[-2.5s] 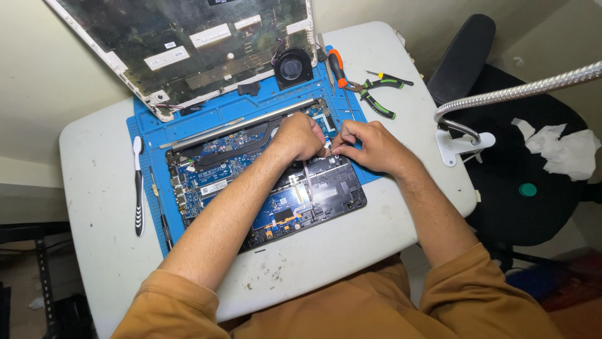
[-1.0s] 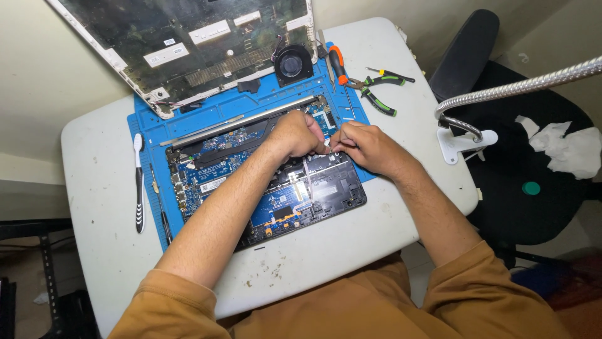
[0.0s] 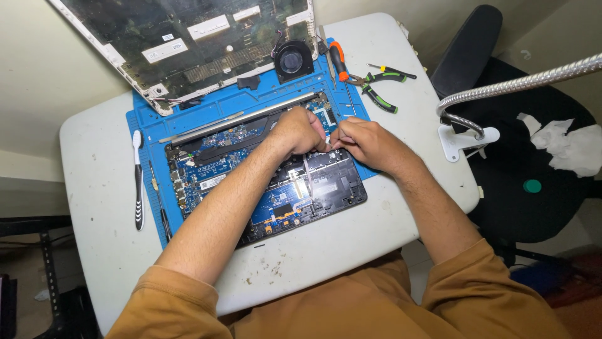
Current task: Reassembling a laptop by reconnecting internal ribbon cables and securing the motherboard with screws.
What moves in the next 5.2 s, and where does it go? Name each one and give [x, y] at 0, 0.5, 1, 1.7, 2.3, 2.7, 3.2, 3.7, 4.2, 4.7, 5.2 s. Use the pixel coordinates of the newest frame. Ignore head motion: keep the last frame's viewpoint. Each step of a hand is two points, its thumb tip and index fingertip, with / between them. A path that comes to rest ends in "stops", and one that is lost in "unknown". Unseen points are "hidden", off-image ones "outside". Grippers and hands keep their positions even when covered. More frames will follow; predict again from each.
left hand: [325, 149]/[325, 139] [318, 150]/[324, 147] [320, 154]/[325, 153] [324, 156]/[324, 156] [322, 156]/[324, 156] [319, 155]/[326, 155] [312, 155]/[317, 155] [269, 219]/[271, 209] [265, 227]/[265, 224] [271, 221]/[268, 218] [270, 216]/[264, 209]
right hand: [331, 143]/[350, 146] [332, 142]/[353, 145] [332, 142]/[351, 145] [331, 143]/[351, 146] [334, 146]/[355, 148] [338, 144]/[350, 144] [338, 143]/[347, 139] [293, 194]/[289, 189] [270, 213]/[273, 200] [267, 208]/[271, 197] [272, 198]/[277, 189]

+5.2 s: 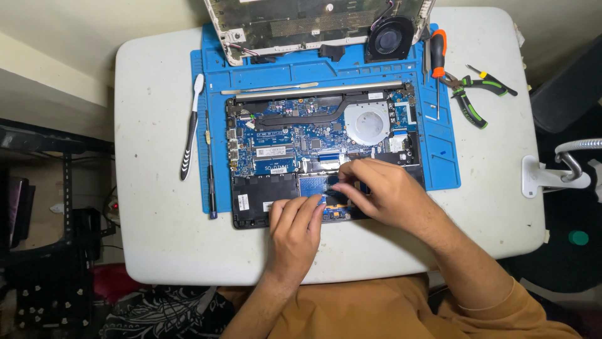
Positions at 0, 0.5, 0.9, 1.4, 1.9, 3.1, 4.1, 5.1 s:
left hand: [324, 205]/[320, 196] [328, 213]/[323, 210] [310, 207]/[319, 198] [317, 205]/[322, 198] [322, 203]/[325, 203] [310, 207]/[322, 199] [316, 209]/[322, 203] [327, 220]/[322, 206]
right hand: [335, 188]/[344, 180] [342, 203]/[354, 197] [337, 215]/[335, 200] [329, 219]/[330, 208] [329, 220]/[330, 205] [327, 208]/[329, 208] [328, 205]/[328, 204] [330, 204]/[332, 204]

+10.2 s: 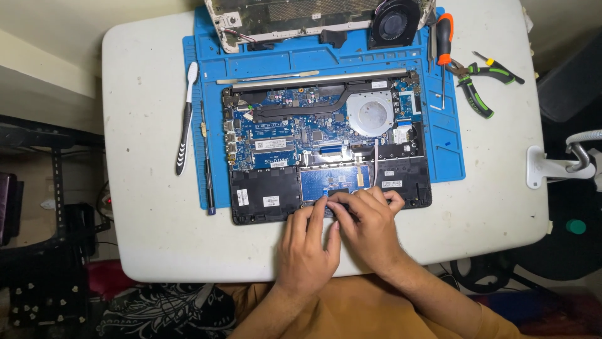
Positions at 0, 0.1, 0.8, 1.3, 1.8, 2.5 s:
left hand: [333, 222]/[324, 199] [328, 221]/[324, 199] [319, 223]/[324, 195] [320, 225]/[325, 196] [315, 224]/[324, 194] [305, 215]/[320, 201]

